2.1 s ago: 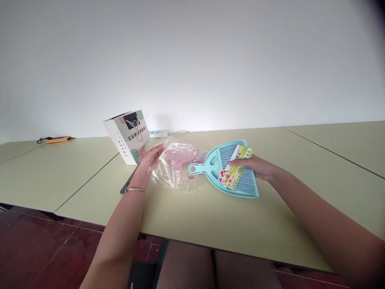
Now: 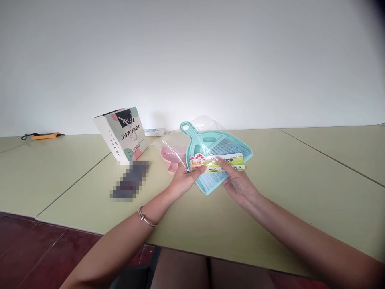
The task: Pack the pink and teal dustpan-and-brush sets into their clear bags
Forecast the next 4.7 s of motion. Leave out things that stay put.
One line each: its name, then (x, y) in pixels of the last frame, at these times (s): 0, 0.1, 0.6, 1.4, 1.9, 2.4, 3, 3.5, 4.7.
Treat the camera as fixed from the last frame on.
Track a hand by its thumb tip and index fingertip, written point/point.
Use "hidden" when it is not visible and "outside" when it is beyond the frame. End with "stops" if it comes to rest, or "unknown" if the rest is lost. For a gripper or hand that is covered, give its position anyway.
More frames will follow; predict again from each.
teal dustpan-and-brush set: (215, 156) (210, 154) (201, 161) (201, 158) (203, 155) (203, 155) (205, 159) (204, 152) (203, 148)
clear plastic bag: (200, 143) (198, 143) (197, 151) (199, 153) (201, 152) (202, 154) (204, 158) (203, 154) (203, 152)
colorful label card: (217, 163) (211, 159) (202, 166) (199, 157) (202, 154) (202, 155) (204, 156) (204, 148) (203, 148)
left hand: (209, 166)/(203, 156) (203, 163)/(199, 154) (194, 166)/(194, 158) (190, 170)/(194, 159) (190, 168)/(190, 159) (191, 159)/(188, 163) (194, 169)/(191, 169) (194, 173)/(194, 154) (187, 162)/(178, 144)
right hand: (215, 157)/(218, 152) (213, 159)/(213, 153) (222, 168)/(212, 156) (215, 162)/(214, 160) (216, 161)/(215, 158) (217, 162)/(218, 159) (218, 160)/(219, 161) (219, 156)/(218, 157) (219, 158)/(233, 138)

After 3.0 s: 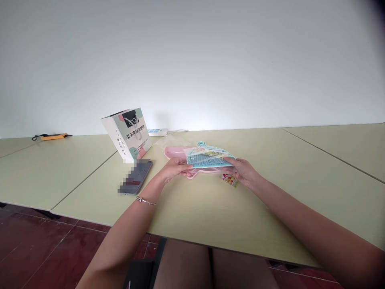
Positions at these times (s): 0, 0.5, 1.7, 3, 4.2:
teal dustpan-and-brush set: (208, 157) (207, 150) (206, 147) (271, 152) (289, 162)
clear plastic bag: (208, 157) (207, 152) (206, 150) (271, 154) (288, 164)
pink dustpan: (176, 153) (176, 153) (176, 153) (182, 154) (188, 134)
colorful label card: (208, 153) (208, 145) (207, 146) (271, 146) (294, 160)
left hand: (198, 167)/(195, 167) (198, 171)/(198, 153) (191, 160)/(182, 143) (169, 145)/(179, 147) (166, 142)/(160, 134)
right hand: (222, 158)/(222, 160) (222, 154)/(221, 156) (222, 156)/(236, 137) (284, 147)/(290, 149) (286, 136)/(288, 129)

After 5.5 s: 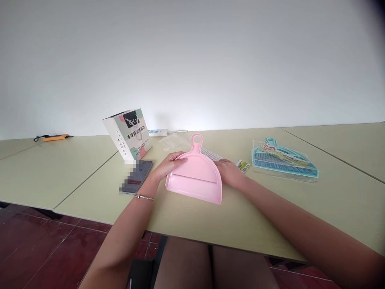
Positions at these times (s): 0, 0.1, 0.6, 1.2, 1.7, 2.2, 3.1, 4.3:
pink dustpan: (194, 176) (194, 176) (194, 170) (199, 172) (202, 176) (200, 178) (210, 181) (198, 174)
pink brush with white bristles: (212, 157) (211, 155) (247, 124) (202, 171) (201, 173) (199, 175) (209, 178) (196, 171)
colorful label card: (243, 167) (243, 167) (243, 167) (243, 167) (243, 167) (243, 167) (243, 167) (238, 156)
left hand: (188, 159)/(191, 159) (188, 160)/(191, 157) (187, 157)/(189, 153) (198, 162)/(198, 158) (196, 159)/(194, 165) (196, 160)/(192, 166) (203, 162)/(200, 169) (189, 157)/(188, 163)
right hand: (213, 171)/(211, 172) (214, 163)/(213, 165) (260, 130)/(260, 135) (207, 163)/(210, 166) (209, 162)/(203, 155) (205, 164)/(202, 162) (214, 154)/(214, 162) (243, 152)/(246, 154)

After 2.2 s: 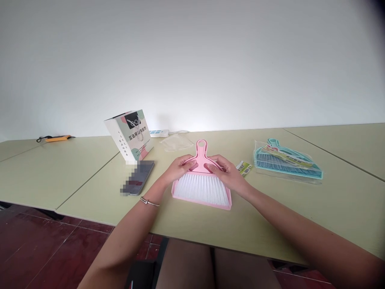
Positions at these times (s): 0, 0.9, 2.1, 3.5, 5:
pink dustpan: (202, 179) (212, 182) (200, 175) (210, 169) (219, 176)
pink brush with white bristles: (202, 176) (211, 179) (199, 171) (208, 166) (217, 173)
colorful label card: (244, 169) (244, 169) (243, 156) (210, 168) (222, 170)
clear plastic bag: (177, 143) (177, 143) (177, 143) (177, 143) (195, 153)
left hand: (198, 161)/(194, 167) (205, 163)/(202, 170) (191, 158)/(190, 164) (200, 159)/(197, 158) (193, 164)/(190, 170)
right hand: (207, 165)/(204, 163) (216, 155)/(216, 163) (245, 153)/(249, 155) (218, 165)/(216, 163) (228, 167)/(221, 165)

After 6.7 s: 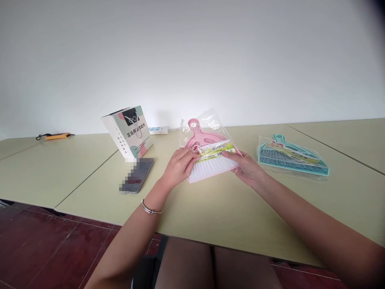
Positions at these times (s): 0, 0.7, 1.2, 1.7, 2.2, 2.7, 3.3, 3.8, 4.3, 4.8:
pink dustpan: (208, 154) (207, 158) (207, 161) (205, 162) (201, 158) (202, 155) (208, 154) (207, 156) (204, 151) (206, 154)
pink brush with white bristles: (207, 151) (205, 155) (206, 159) (204, 161) (201, 157) (202, 154) (208, 153) (207, 155) (202, 148) (205, 152)
colorful label card: (214, 150) (209, 153) (205, 154) (203, 158) (201, 153) (202, 150) (208, 151) (207, 151) (202, 145) (206, 155)
clear plastic bag: (205, 136) (205, 143) (204, 150) (202, 155) (201, 155) (202, 155) (209, 154) (207, 157) (203, 152) (206, 156)
left hand: (197, 159)/(199, 161) (198, 158)/(192, 150) (194, 159)/(188, 157) (196, 164)/(193, 160) (193, 169)/(188, 157) (183, 159)/(181, 158) (194, 163)/(193, 159) (190, 160)/(183, 167) (191, 168)/(193, 157) (201, 167)/(200, 146)
right hand: (220, 153)/(220, 150) (217, 156)/(225, 154) (218, 158)/(215, 158) (221, 158)/(218, 160) (222, 161)/(220, 160) (220, 163)/(224, 158) (226, 160)/(228, 151) (220, 154)/(224, 159) (219, 157)/(225, 141) (215, 162)/(221, 153)

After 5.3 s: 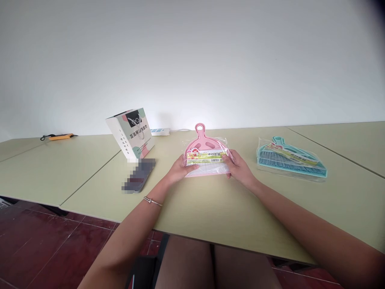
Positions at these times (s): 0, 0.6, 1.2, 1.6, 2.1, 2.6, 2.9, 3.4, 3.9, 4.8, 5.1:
pink dustpan: (206, 155) (206, 156) (206, 156) (205, 160) (200, 159) (207, 156) (215, 156) (206, 160) (202, 159) (204, 162) (205, 155)
pink brush with white bristles: (205, 153) (205, 153) (205, 154) (204, 158) (199, 158) (205, 155) (214, 156) (204, 159) (204, 158) (214, 164) (217, 148)
colorful label card: (207, 157) (207, 157) (207, 158) (206, 160) (199, 156) (212, 156) (219, 155) (210, 159) (235, 154) (253, 159) (253, 159)
clear plastic bag: (206, 157) (206, 157) (206, 158) (205, 162) (204, 167) (200, 152) (175, 148) (168, 147) stops
left hand: (201, 167)/(201, 147) (201, 167)/(201, 148) (201, 166)/(200, 148) (194, 158)/(191, 148) (185, 149)/(178, 153) (184, 147)/(182, 157) (158, 145)/(159, 149) (191, 153)/(195, 151) (190, 153)/(190, 146) (213, 174)/(209, 161) (214, 174)/(207, 159)
right hand: (220, 156)/(221, 155) (220, 157)/(221, 158) (221, 155)/(221, 157) (219, 157)/(220, 160) (216, 163)/(217, 169) (220, 158)/(231, 156) (230, 154)/(241, 151) (222, 158)/(227, 156) (237, 147)/(243, 146) (214, 165)/(208, 162) (223, 157)/(218, 153)

